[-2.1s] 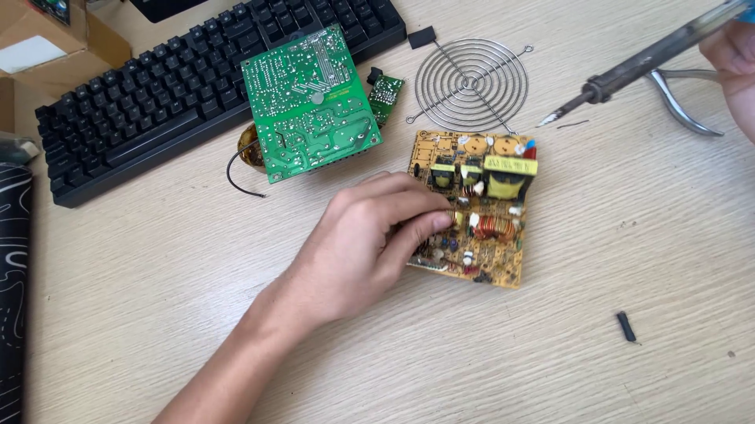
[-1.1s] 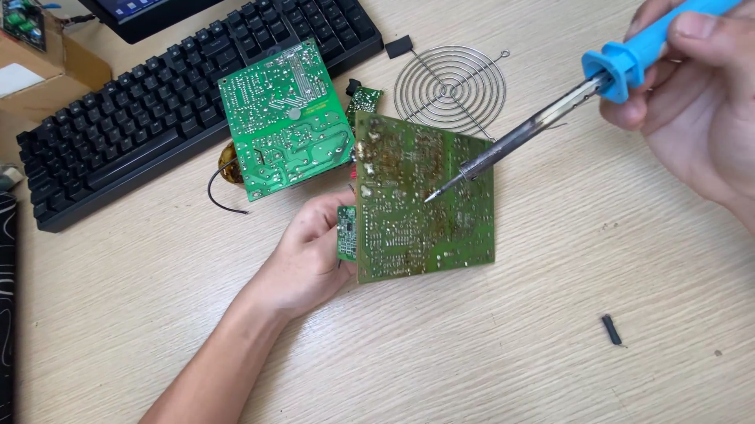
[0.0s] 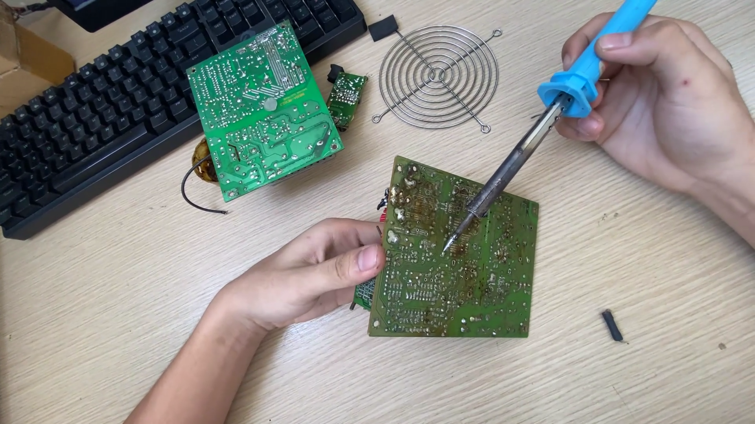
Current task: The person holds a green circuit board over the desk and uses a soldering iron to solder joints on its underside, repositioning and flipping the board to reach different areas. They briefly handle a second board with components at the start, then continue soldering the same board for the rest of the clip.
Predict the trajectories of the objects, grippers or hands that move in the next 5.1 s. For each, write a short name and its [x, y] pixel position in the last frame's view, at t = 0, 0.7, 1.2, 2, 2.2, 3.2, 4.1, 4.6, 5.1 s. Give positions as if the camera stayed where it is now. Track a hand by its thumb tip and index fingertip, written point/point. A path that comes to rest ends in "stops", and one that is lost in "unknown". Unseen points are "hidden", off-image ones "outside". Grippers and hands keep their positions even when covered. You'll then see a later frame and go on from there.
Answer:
green and yellow circuit board: [455, 254] [459, 259] [461, 260] [465, 260] [466, 247] [437, 245] [432, 257] stops
blue-handled soldering iron: [566, 94] [580, 88] [563, 95] [557, 97] [573, 84] [588, 75] [589, 80] [595, 79] [597, 81]
left hand: [378, 260]/[410, 280] [380, 279]/[426, 274] [379, 280]/[404, 293] [384, 290]/[418, 284] [380, 264]/[420, 271] [365, 197]/[415, 226] [379, 196]/[430, 221] [382, 193]/[435, 221] [390, 207]/[439, 243]
right hand: [604, 45]/[574, 63] [619, 34]/[586, 58] [596, 44]/[571, 63] [590, 46]/[565, 69] [609, 33]/[578, 56] [627, 30]/[590, 43] [621, 36]/[587, 51] [626, 34]/[592, 49] [629, 36]/[594, 49]

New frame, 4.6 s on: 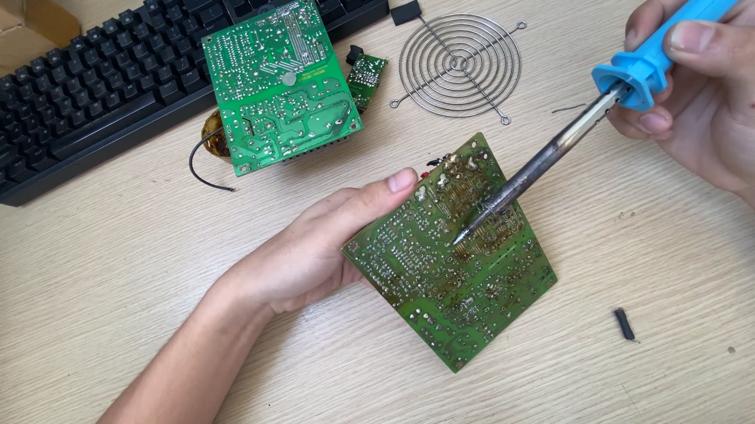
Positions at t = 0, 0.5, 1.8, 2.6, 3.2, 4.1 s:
green and yellow circuit board: [455, 251] [458, 253] [459, 254] [461, 246] [439, 171] [422, 161]
blue-handled soldering iron: [629, 80] [631, 82] [630, 84] [629, 76] [604, 35] outside
left hand: [410, 181]/[457, 215] [419, 196]/[463, 237] [418, 198]/[462, 244] [413, 178]/[455, 211] [363, 127]/[413, 137] [358, 101]/[406, 125]
right hand: [668, 35]/[627, 49] [671, 37]/[629, 50] [668, 38]/[627, 50] [666, 33]/[627, 45] outside/[615, 12] outside

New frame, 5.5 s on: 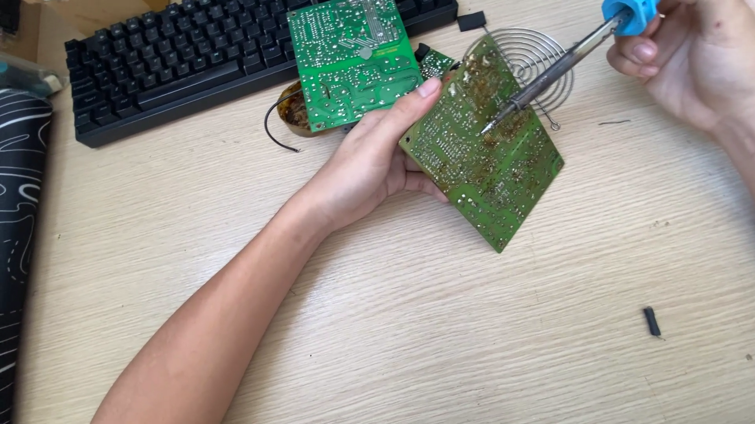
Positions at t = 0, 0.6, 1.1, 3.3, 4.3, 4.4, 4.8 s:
green and yellow circuit board: [485, 144] [484, 146] [489, 182] [490, 177] [502, 142] [499, 146] [494, 145]
blue-handled soldering iron: [629, 12] [625, 14] [623, 26] [633, 13] [629, 64] [625, 64] [612, 68]
left hand: [434, 87]/[471, 119] [442, 83]/[472, 107] [457, 106]/[473, 153] [460, 107]/[476, 153] [441, 136]/[448, 172] [441, 148]/[427, 176] [449, 175]/[426, 187]
right hand: outside/[664, 21] outside/[666, 12] outside/[655, 14] outside/[670, 8] [659, 35]/[635, 54] [654, 32]/[637, 55] [636, 40]/[630, 62]

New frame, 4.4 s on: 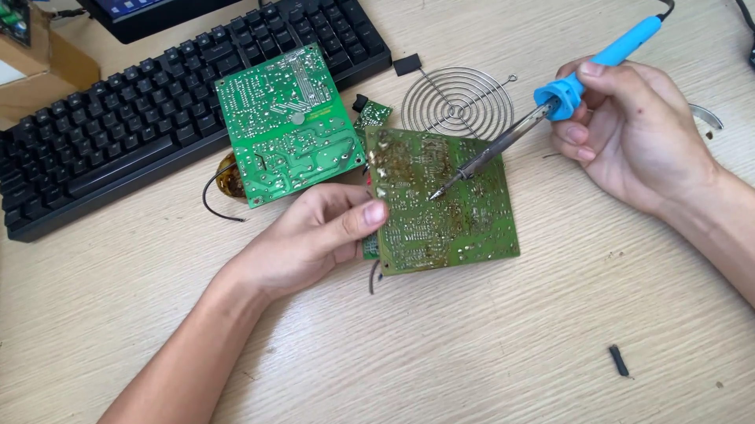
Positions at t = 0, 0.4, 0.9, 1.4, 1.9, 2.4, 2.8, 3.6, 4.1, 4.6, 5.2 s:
green and yellow circuit board: [441, 201] [439, 196] [438, 190] [436, 184] stops
left hand: [381, 212]/[375, 237] [396, 234]/[377, 245] [404, 248]/[415, 231] [405, 239]/[404, 243] [407, 245]/[397, 245] [406, 245]/[420, 231] [407, 244]/[416, 231] [409, 243]/[427, 216] [409, 243]/[424, 222] [407, 244]/[428, 223] [407, 242]/[415, 236]
right hand: [580, 68]/[567, 90] [565, 74]/[562, 96] stops

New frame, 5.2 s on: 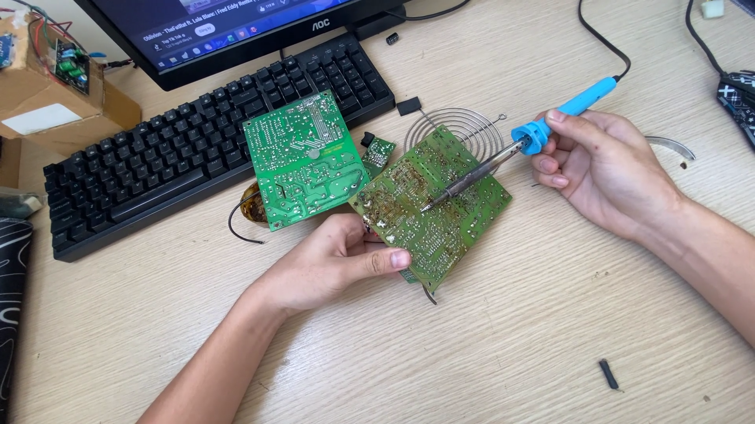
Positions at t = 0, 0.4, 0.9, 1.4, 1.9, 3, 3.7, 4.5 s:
green and yellow circuit board: [431, 207] [430, 208] [430, 207] [429, 206] [429, 207] [427, 206] [415, 199] [436, 192]
left hand: [407, 261]/[414, 256] [407, 261]/[408, 260] [407, 262]/[417, 254] [407, 258]/[416, 259] [408, 257]/[411, 272] [405, 257]/[419, 267] [394, 257]/[410, 250] [410, 242]/[409, 235]
right hand: [546, 115]/[542, 134] [545, 114]/[538, 133] [545, 116]/[539, 132] [545, 115]/[543, 134] [544, 115]/[545, 136] [539, 118]/[539, 136] [544, 123]/[526, 138] [560, 130]/[558, 141]

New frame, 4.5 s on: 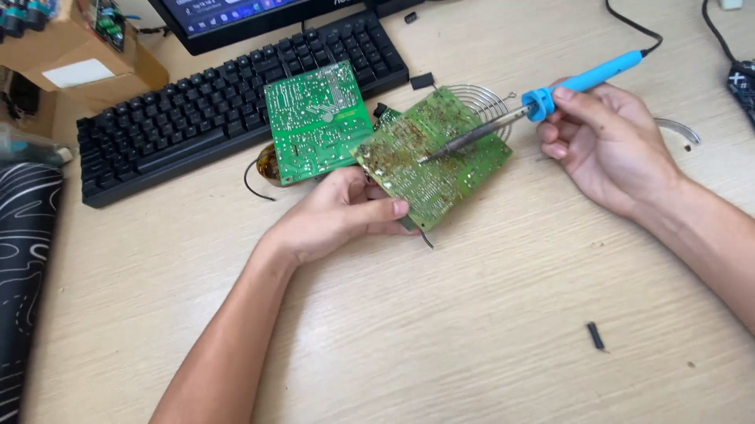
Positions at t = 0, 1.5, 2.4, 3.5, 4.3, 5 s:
green and yellow circuit board: [432, 158] [432, 183] [437, 194] [451, 206] [424, 187] [417, 180]
blue-handled soldering iron: [538, 105] [536, 113] [545, 120] [552, 117] [547, 123] [550, 126]
left hand: [406, 209]/[405, 204] [426, 244]/[430, 210] [428, 259]/[435, 240] [426, 273]/[434, 249] [410, 250]/[416, 222] [410, 243]/[415, 214]
right hand: [554, 93]/[552, 104] [560, 105]/[602, 130] [563, 115]/[563, 94] [573, 102]/[577, 87] [577, 126]/[577, 90] [594, 111]/[587, 94]

